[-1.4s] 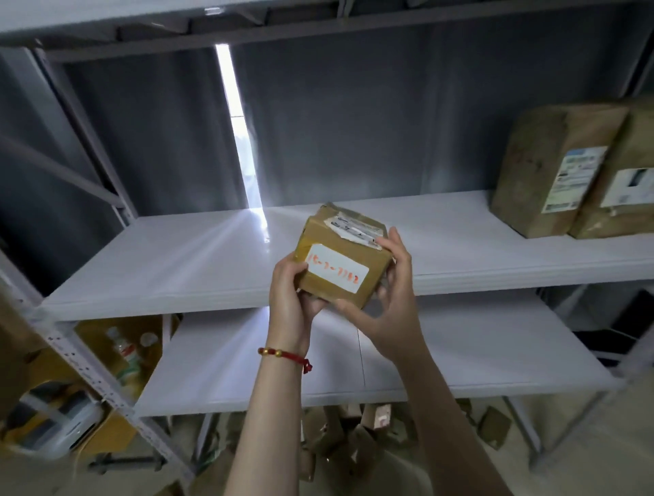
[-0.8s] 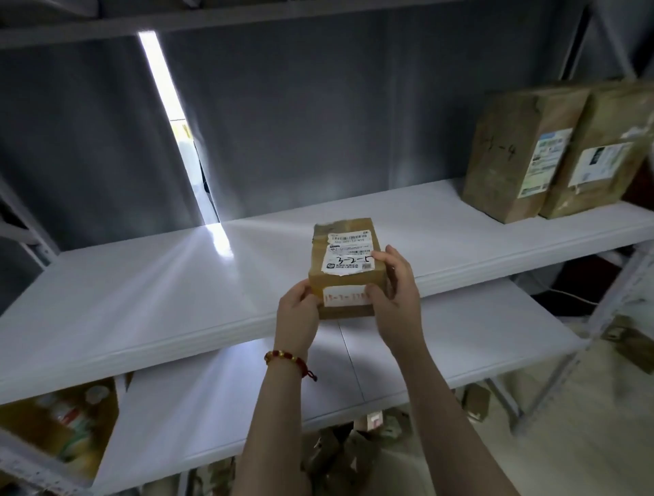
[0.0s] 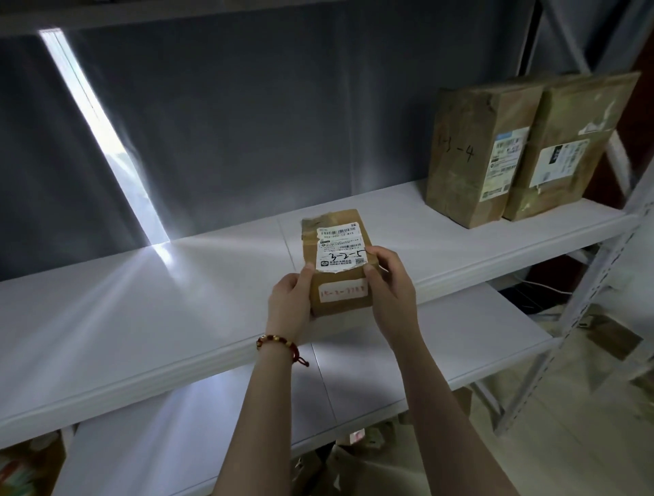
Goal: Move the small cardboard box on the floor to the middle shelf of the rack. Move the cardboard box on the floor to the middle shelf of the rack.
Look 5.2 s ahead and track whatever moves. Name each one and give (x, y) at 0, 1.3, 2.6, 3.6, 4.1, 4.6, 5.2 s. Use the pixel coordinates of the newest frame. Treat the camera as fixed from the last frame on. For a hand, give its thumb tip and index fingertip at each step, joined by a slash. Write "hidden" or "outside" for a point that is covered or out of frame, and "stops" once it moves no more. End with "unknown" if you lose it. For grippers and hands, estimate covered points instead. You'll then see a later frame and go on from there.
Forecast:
small cardboard box with red-numbered white sticker: (336, 262) (413, 215) (432, 200) hidden hidden hidden hidden
left hand: (312, 259)/(321, 281) (397, 210)/(389, 246) (417, 225)/(406, 227) (161, 471)/(153, 464) outside outside outside
right hand: (368, 262)/(365, 249) (449, 205)/(445, 202) (447, 218)/(467, 203) (203, 459)/(195, 460) outside outside outside

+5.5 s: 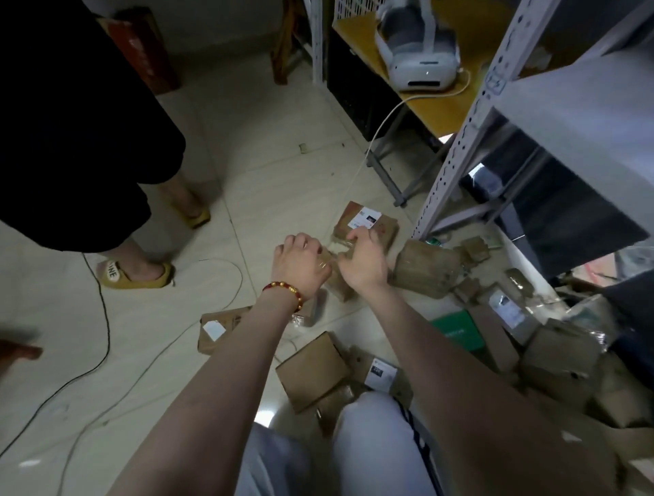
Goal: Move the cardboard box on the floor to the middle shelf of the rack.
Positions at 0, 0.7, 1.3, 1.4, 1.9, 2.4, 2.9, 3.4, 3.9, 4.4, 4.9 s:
brown cardboard box marked 11-2-9: (225, 330) (226, 340) (293, 294) (311, 283) hidden hidden hidden hidden hidden hidden hidden
left hand: (329, 263)/(317, 250) (248, 345)/(249, 297) (312, 282)/(298, 235) (336, 256)/(320, 204) outside unknown
right hand: (339, 254)/(347, 238) (254, 309)/(254, 294) (313, 244)/(315, 239) (331, 213)/(330, 211) outside unknown

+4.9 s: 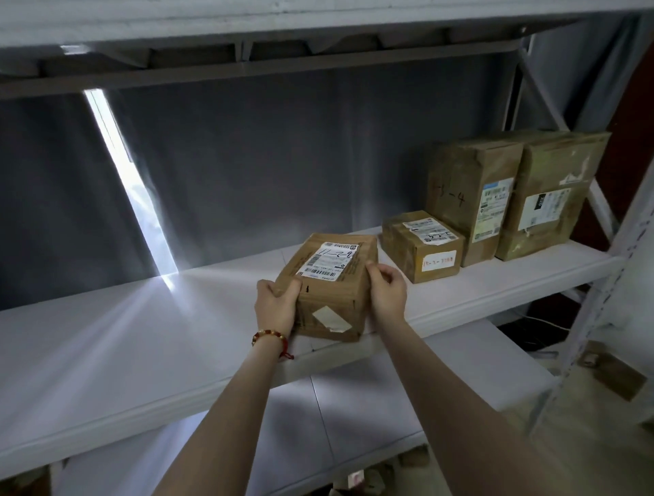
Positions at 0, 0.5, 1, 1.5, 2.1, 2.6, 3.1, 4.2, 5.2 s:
brown cardboard box marked 11-2-9: (327, 283) (342, 275) (359, 259) (362, 254) (370, 250) (370, 249) (354, 234) (367, 235) (362, 236)
left hand: (298, 276)/(284, 291) (317, 267)/(312, 274) (344, 257)/(339, 265) (348, 251)/(344, 261) (364, 250)/(351, 255) (372, 262)/(373, 266) (370, 284)/(351, 264) (372, 288)/(351, 275) (345, 301)/(324, 290)
right hand: (368, 262)/(372, 267) (369, 269)/(382, 267) (391, 257)/(398, 254) (401, 259)/(408, 267) (406, 264)/(406, 272) (410, 255)/(420, 254) (402, 266)/(414, 262) (402, 276)/(406, 264) (356, 218)/(375, 184)

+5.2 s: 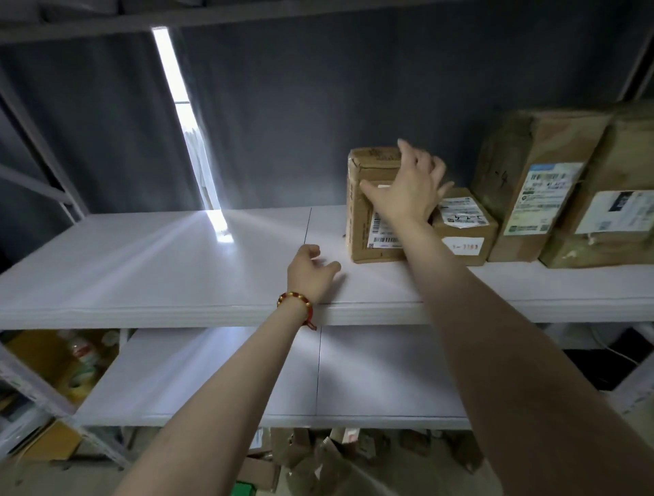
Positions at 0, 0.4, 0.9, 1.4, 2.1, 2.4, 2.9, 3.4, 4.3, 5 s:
brown cardboard box marked 11-2-9: (380, 205) (385, 206) (385, 207) (330, 168) (386, 204) (387, 202) (393, 206) stops
yellow-taped cardboard box marked 3-1-1: (319, 471) (319, 471) (319, 471) (319, 471) (319, 471) (319, 471) (319, 471) (319, 471) (319, 471) (329, 455)
left hand: (335, 264)/(320, 250) (369, 234)/(344, 203) (358, 226)/(343, 204) (333, 185)/(321, 193) (356, 230)/(347, 201) (359, 241)/(348, 225) (325, 276)/(330, 276) (266, 379)/(268, 386) (282, 481)/(282, 489) (286, 488)/(284, 492)
right hand: (363, 180)/(396, 146) (359, 202)/(386, 180) (349, 212)/(349, 154) (362, 160)/(388, 135) (420, 215)/(433, 199) (424, 253)/(432, 238) (360, 308)/(362, 295) (291, 397)/(291, 392) (311, 485)/(316, 483) unknown

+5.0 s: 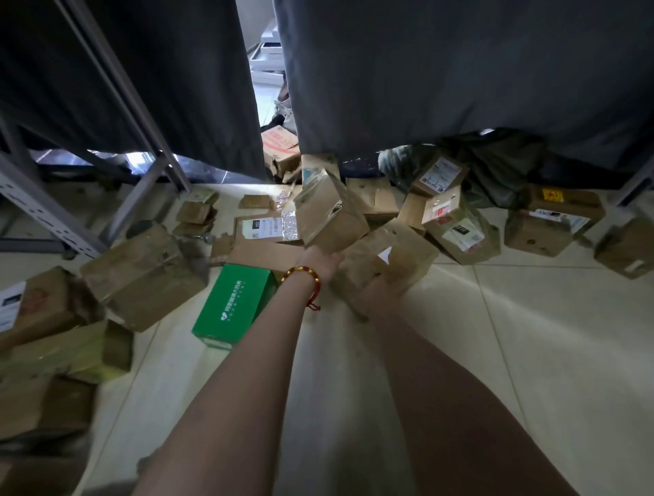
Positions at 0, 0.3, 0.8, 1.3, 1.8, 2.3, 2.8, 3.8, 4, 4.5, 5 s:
yellow-taped cardboard box marked 3-1-1: (382, 267) (384, 266) (367, 296) (360, 305) (385, 283) (466, 210) outside hidden hidden hidden hidden
left hand: (341, 250)/(334, 263) (334, 249)/(326, 266) (327, 255)/(319, 264) (358, 292)/(352, 299) (387, 210)/(386, 235) outside unknown

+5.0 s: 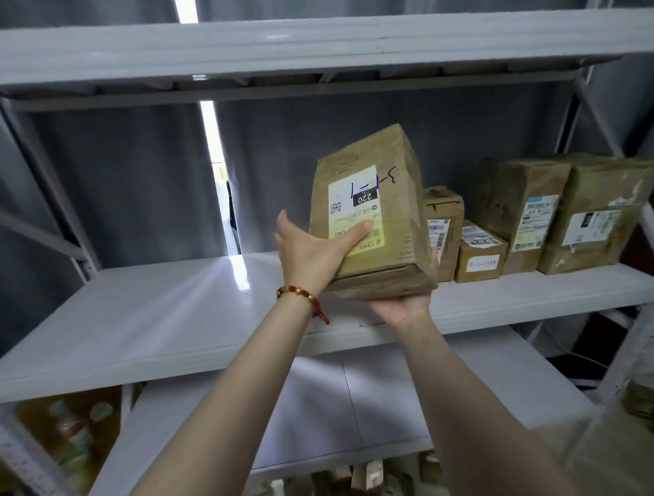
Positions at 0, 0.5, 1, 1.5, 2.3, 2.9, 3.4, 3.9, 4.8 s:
yellow-taped cardboard box marked 3-1-1: (372, 215) (322, 247) (333, 245) (328, 250) (342, 232) (359, 240) stops
left hand: (371, 222)/(287, 208) (308, 242)/(271, 237) (297, 241)/(267, 257) (315, 267)/(270, 253) (348, 221)/(337, 182) (372, 225)/(373, 189) (369, 226)/(374, 190) (373, 210)/(358, 171) (354, 262)/(331, 251)
right hand: (425, 245)/(377, 234) (357, 241)/(343, 245) (351, 241)/(350, 246) (350, 260)/(342, 265) (381, 241)/(390, 231) (389, 262)/(396, 252) (383, 284)/(390, 277) (383, 287)/(390, 278) (390, 284)/(395, 273)

